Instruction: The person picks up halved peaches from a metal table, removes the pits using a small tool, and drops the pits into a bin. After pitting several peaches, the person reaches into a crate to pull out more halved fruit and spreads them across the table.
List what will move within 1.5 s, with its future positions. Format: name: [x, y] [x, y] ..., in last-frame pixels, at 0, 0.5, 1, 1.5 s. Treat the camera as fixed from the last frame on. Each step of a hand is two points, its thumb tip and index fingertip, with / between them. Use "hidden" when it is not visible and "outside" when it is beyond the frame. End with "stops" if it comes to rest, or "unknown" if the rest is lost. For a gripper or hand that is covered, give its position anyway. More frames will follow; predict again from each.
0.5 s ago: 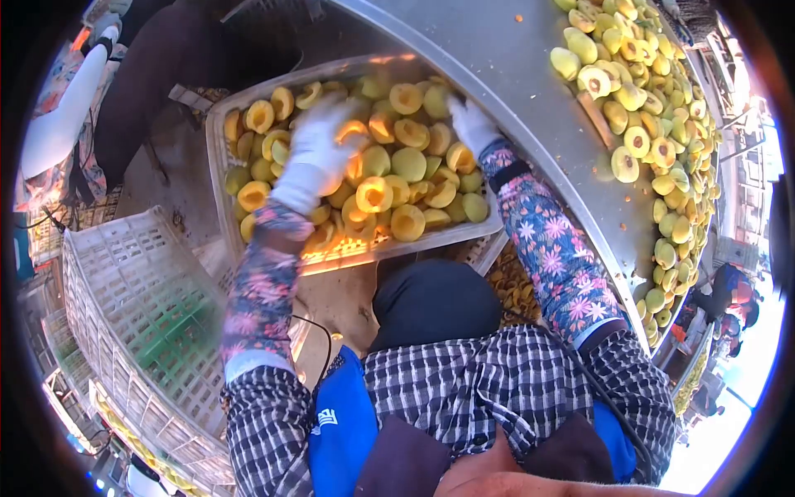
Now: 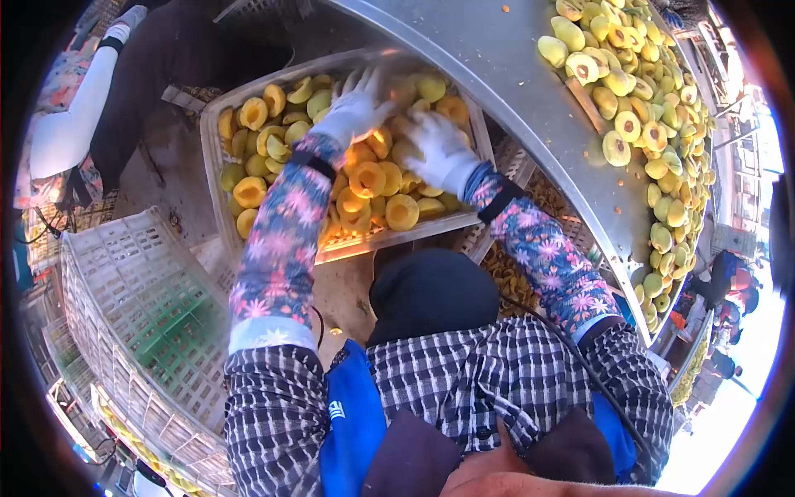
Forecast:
left hand: [390, 105]/[383, 64] [354, 149]/[350, 132] [374, 181]/[372, 147] [353, 225]/[349, 197]
right hand: [406, 148]/[404, 118] [398, 127]/[399, 102] [398, 167]/[397, 138] [412, 217]/[402, 199]

